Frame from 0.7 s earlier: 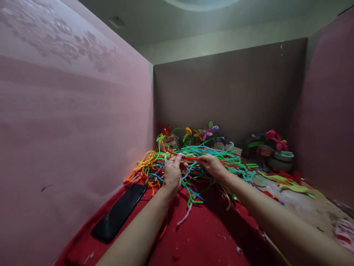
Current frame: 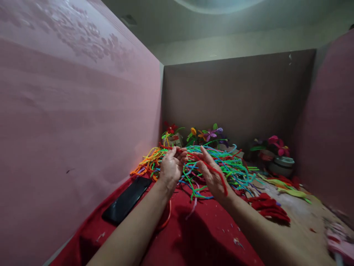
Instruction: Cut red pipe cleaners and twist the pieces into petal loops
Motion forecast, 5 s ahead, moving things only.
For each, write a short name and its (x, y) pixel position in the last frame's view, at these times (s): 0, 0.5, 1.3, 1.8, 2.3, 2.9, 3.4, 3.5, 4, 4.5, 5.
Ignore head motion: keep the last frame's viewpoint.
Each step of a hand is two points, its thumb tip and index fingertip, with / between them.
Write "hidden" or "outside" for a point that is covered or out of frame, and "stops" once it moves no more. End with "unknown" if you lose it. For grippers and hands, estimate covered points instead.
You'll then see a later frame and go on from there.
red pipe cleaner: (206, 163) (204, 194) (216, 229) (216, 204) (219, 204) (233, 194) (232, 190) (229, 185) (212, 179) (205, 187) (209, 185)
left hand: (176, 149)/(178, 149) (178, 164)/(179, 162) (173, 186)/(174, 187) (189, 168)/(197, 172) (191, 182)/(199, 183) (179, 168)/(187, 171) (189, 169)/(191, 173) (197, 166)/(196, 171) (212, 165)/(209, 168) (205, 162)/(204, 167) (205, 162)/(205, 169)
right hand: (198, 163)/(196, 150) (239, 181)/(215, 182) (273, 200)/(257, 219) (251, 174)/(240, 178) (259, 175)/(252, 170) (238, 197)/(234, 183) (232, 191)/(227, 183) (226, 185)/(220, 179) (215, 188)/(214, 200) (212, 194)/(205, 193) (210, 198)/(210, 201)

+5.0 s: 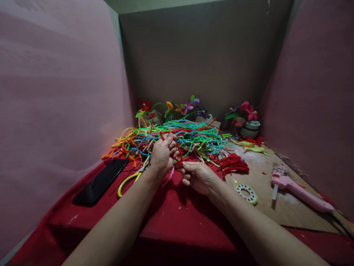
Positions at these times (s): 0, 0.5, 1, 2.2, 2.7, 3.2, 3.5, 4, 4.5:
red pipe cleaner: (180, 154) (185, 145) (184, 144) (187, 147) (187, 147) (192, 148) (195, 146) (186, 153) (187, 156)
left hand: (174, 132)/(175, 140) (194, 153)/(193, 158) (192, 152)/(191, 155) (193, 154)/(188, 155) (195, 154)/(189, 156) (194, 153)/(192, 155) (193, 156)/(195, 154) (190, 163)/(183, 166) (192, 154)/(190, 151)
right hand: (181, 164)/(181, 168) (189, 158)/(189, 162) (189, 157)/(188, 161) (191, 162)/(190, 162) (190, 160)/(189, 163) (194, 158)/(193, 160) (195, 160)/(195, 163) (192, 162)/(191, 169) (195, 154)/(194, 159)

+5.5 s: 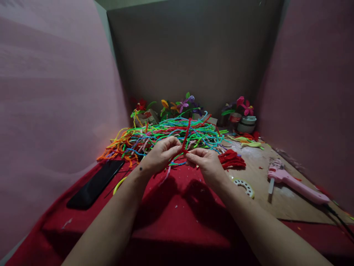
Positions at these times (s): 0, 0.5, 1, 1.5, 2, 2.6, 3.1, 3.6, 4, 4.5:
red pipe cleaner: (185, 144) (184, 143) (187, 159) (183, 166) (188, 166) (195, 151) (200, 155) (195, 156) (193, 155) (192, 157)
left hand: (183, 148)/(181, 152) (183, 150)/(181, 155) (184, 152)/(183, 157) (186, 153)/(184, 158) (188, 152)/(186, 155) (194, 155)/(190, 162) (200, 170)/(195, 172) (197, 157)/(195, 158) (194, 156)/(191, 162) (191, 153)/(191, 152)
right hand: (186, 154)/(186, 158) (189, 152)/(185, 149) (185, 158)/(182, 163) (184, 159)/(186, 162) (183, 161)/(184, 166) (192, 151)/(191, 153) (200, 148)/(200, 147) (194, 151)/(197, 151) (192, 153)/(193, 152) (195, 152)/(197, 152)

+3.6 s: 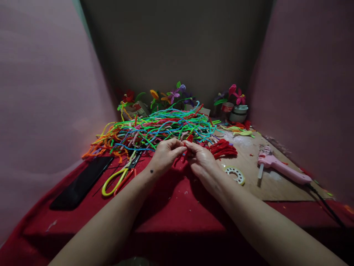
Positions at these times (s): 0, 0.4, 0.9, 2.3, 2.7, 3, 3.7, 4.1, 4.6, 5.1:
red pipe cleaner: (186, 148) (185, 147) (184, 149) (178, 145) (183, 148) (186, 146) (185, 156) (184, 155) (181, 156) (178, 153)
left hand: (189, 148)/(186, 150) (186, 148)/(182, 154) (182, 144)/(183, 143) (182, 150)/(183, 142) (186, 148)/(186, 143) (183, 142)/(186, 139) (178, 150)/(187, 152) (176, 152)/(182, 154) (182, 150)/(181, 138) (178, 145)/(173, 139)
right hand: (186, 142)/(189, 142) (183, 144)/(185, 143) (186, 143)/(189, 143) (183, 147)/(182, 146) (187, 141)/(188, 142) (187, 142)/(189, 141) (183, 147)/(184, 145) (181, 149)/(183, 150) (180, 149)/(181, 151) (180, 147)/(180, 149)

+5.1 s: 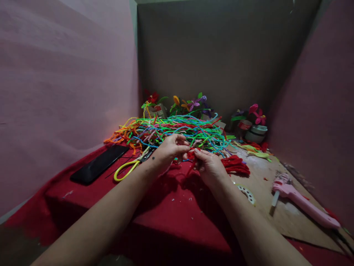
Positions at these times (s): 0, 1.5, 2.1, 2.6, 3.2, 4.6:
red pipe cleaner: (191, 157) (196, 151) (196, 156) (196, 156) (192, 141) (196, 146)
left hand: (193, 149)/(189, 142) (199, 159)/(197, 150) (193, 164)/(195, 156) (196, 154)/(194, 156) (189, 145)/(186, 146) (195, 154)/(197, 152)

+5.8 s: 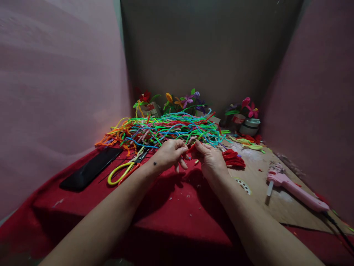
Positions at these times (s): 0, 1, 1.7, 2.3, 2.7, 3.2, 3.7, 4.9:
red pipe cleaner: (191, 149) (193, 145) (183, 148) (182, 154) stops
left hand: (190, 151)/(188, 154) (191, 150)/(189, 152) (185, 142)/(184, 147) (189, 148)/(183, 153) (189, 150)/(186, 154) (188, 147)/(186, 148) (189, 147)/(185, 148) (186, 146)/(185, 151)
right hand: (196, 141)/(195, 148) (193, 143)/(190, 143) (181, 152)/(179, 153) (187, 152)/(184, 159) (188, 153)/(185, 157) (183, 151)/(185, 160) (182, 152)/(187, 163) (182, 154)/(187, 163)

